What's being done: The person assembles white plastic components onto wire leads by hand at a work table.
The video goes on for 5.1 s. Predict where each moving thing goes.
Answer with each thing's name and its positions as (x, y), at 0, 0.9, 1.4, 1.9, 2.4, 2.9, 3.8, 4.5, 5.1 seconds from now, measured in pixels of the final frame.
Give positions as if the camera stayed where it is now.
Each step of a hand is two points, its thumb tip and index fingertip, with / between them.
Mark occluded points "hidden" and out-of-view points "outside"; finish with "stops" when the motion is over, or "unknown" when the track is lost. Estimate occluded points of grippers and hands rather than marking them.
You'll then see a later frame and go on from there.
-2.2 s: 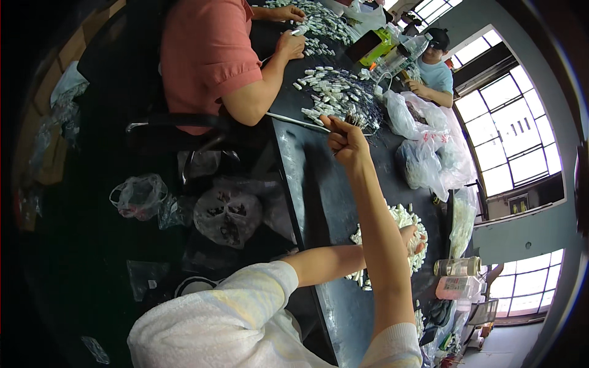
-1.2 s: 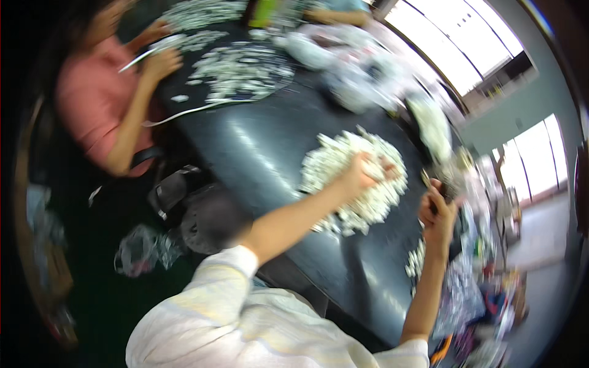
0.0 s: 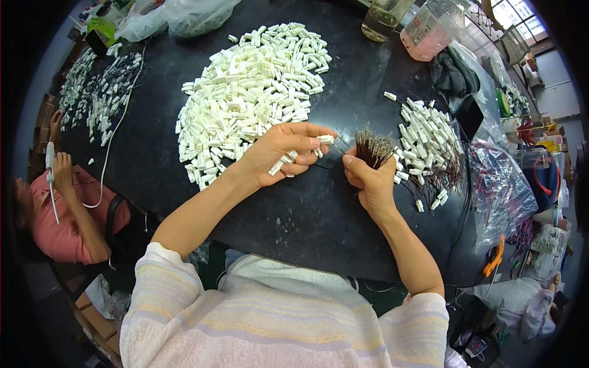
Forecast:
handful of white plastic connectors: (287, 159) (302, 149) (283, 154) (283, 159) (282, 157) (294, 139) (288, 152) (279, 143) (280, 149)
left hand: (316, 141)/(330, 135) (324, 154)/(335, 147) (309, 139)/(326, 136) (314, 134)/(325, 132) (313, 132)/(319, 137) (322, 142)/(322, 143) (315, 127)/(330, 135) (302, 119)/(317, 119) (303, 129)/(316, 132)
right hand: (348, 156)/(349, 157) (345, 159)/(350, 158) (362, 147)/(359, 161) (353, 152)/(354, 155) (347, 155)/(350, 156) (349, 151)/(348, 148) (356, 145)/(353, 154) (353, 148)/(353, 147) (354, 148)/(356, 145)

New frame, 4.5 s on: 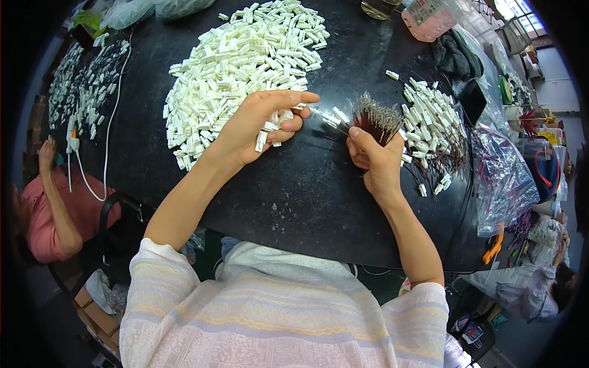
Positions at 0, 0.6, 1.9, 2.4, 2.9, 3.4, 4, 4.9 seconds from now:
bundle of brown wire leads: (377, 122) (381, 125) (375, 129) (365, 132) (366, 131) (368, 129) (370, 127) (494, 111)
handful of white plastic connectors: (273, 124) (275, 131) (287, 117) (292, 130) (294, 127) (295, 129) (289, 125) hidden
left hand: (298, 98)/(314, 98) (299, 108)/(314, 112) (314, 124)/(323, 120) (319, 138)/(329, 131) (320, 136)/(330, 129) (319, 135)/(329, 128) (316, 126)/(326, 117) (320, 126)/(328, 126)
right hand: (354, 130)/(353, 129) (355, 130)/(356, 126) (348, 138)/(351, 141) (342, 141)/(343, 139) (342, 137)/(342, 133) unknown

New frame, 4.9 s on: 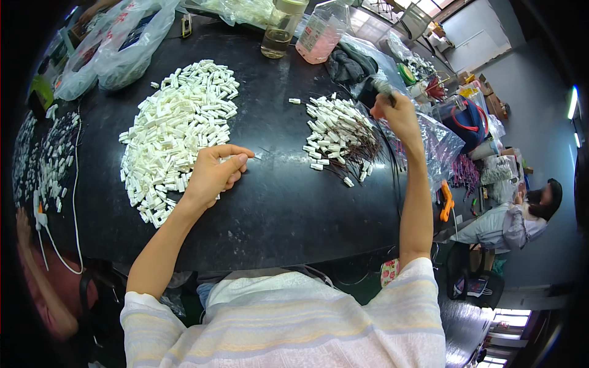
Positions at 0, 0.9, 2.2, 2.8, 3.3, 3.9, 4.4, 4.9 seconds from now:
bundle of brown wire leads: (386, 93) (289, 135) (485, 221) (470, 207) (468, 205) (442, 61) (79, 164) (205, 60)
handful of white plastic connectors: hidden (234, 204) (288, 221) (316, 226) (333, 229) (352, 205) hidden hidden
small green and red hand tool: hidden hidden (473, 205) (471, 201) (465, 200) (423, 67) (69, 178) (69, 185)
left hand: (244, 159)/(250, 157) (253, 172)/(257, 182) (299, 206)/(296, 219) (339, 224)/(332, 234) (349, 230)/(350, 237) (367, 202)/(369, 211) (313, 155)/(322, 155) (257, 153)/(265, 148)
right hand: (372, 98)/(374, 106) (271, 129)/(266, 138) (483, 217)/(480, 222) (468, 208)/(469, 210) (464, 205)/(467, 209) (443, 68)/(433, 66) (82, 179)/(92, 174) (190, 77)/(214, 88)

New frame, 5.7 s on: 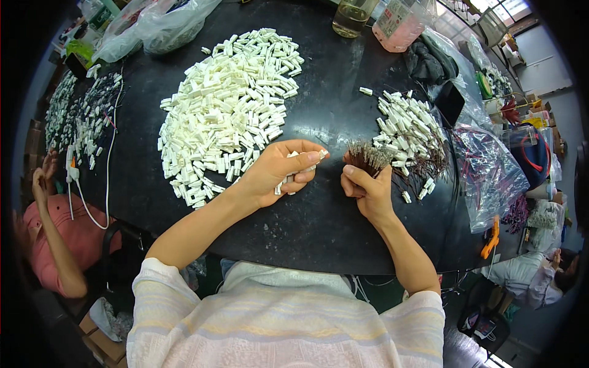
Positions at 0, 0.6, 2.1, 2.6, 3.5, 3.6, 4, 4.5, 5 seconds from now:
bundle of brown wire leads: (368, 160) (364, 163) (365, 161) (358, 161) (377, 147) (382, 145) (374, 145) (371, 149) (358, 164)
handful of white plastic connectors: (288, 175) (288, 176) (283, 161) (285, 155) (285, 161) (283, 167) (267, 159) (284, 157) (279, 150)
left hand: (316, 155)/(323, 157) (311, 154)/(314, 161) (306, 157)/(311, 153) (309, 165)/(313, 158) (312, 165)/(310, 168) (312, 169)/(310, 171) (296, 149)/(293, 147) (309, 162)/(311, 161) (303, 155)/(309, 152)
right hand: (348, 167)/(347, 163) (341, 176)/(345, 173) (341, 170)/(345, 166) (336, 172)/(340, 168) (358, 148)/(350, 148) (362, 144)/(354, 141) (356, 145)/(347, 147) (354, 150)/(352, 156) (335, 176)/(338, 171)

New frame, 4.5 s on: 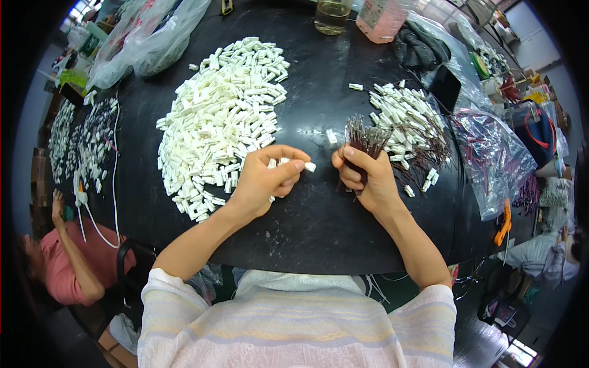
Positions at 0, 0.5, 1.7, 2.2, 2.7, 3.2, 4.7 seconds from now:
bundle of brown wire leads: (364, 145) (353, 163) (349, 159) (434, 129) (348, 155) (357, 159) (360, 151)
handful of white plastic connectors: (278, 164) (271, 158) (284, 163) (287, 174) (282, 179) (277, 176) (271, 179)
left hand: (303, 166)/(306, 164) (295, 160)/(301, 156) (307, 168)/(312, 164) (294, 148)/(323, 159) (303, 159)/(313, 156) (300, 159)/(307, 156) (298, 162)/(306, 158)
right hand: (346, 149)/(345, 155) (331, 177)/(334, 171) (332, 172)/(330, 174) (427, 125)/(430, 115) (336, 167)/(338, 169) (335, 176)/(339, 174) (339, 159)/(343, 162)

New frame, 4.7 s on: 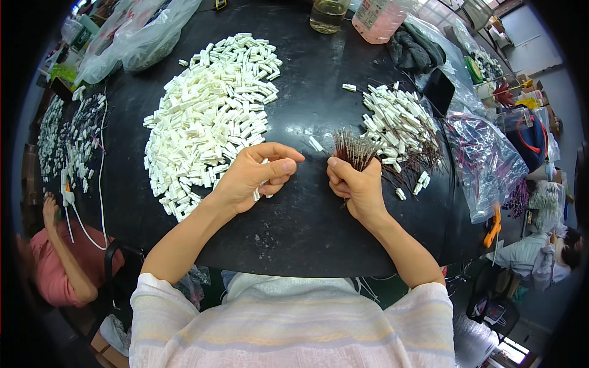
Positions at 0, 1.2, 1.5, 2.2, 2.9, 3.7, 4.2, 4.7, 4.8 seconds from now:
bundle of brown wire leads: (354, 153) (339, 164) (349, 155) (343, 143) (315, 139) (319, 140) (321, 143) (343, 159) (344, 160)
handful of white plastic connectors: (262, 179) (269, 168) (275, 182) (272, 172) (253, 165) (258, 168) (266, 172) (259, 169) (258, 167)
left hand: (291, 162)/(299, 158) (297, 172)/(300, 167) (290, 155)/(306, 157) (281, 155)/(297, 145) (269, 150)/(272, 139) (277, 163)/(277, 146) (284, 158)/(290, 149) (288, 155)/(295, 148) (287, 153)/(294, 146)
right hand: (332, 160)/(336, 163) (320, 178)/(323, 175) (328, 165)/(328, 163) (327, 151)/(323, 157) (307, 153)/(306, 154) (308, 158)/(310, 155) (317, 158)/(314, 154) (325, 173)/(324, 172) (327, 174)/(325, 173)

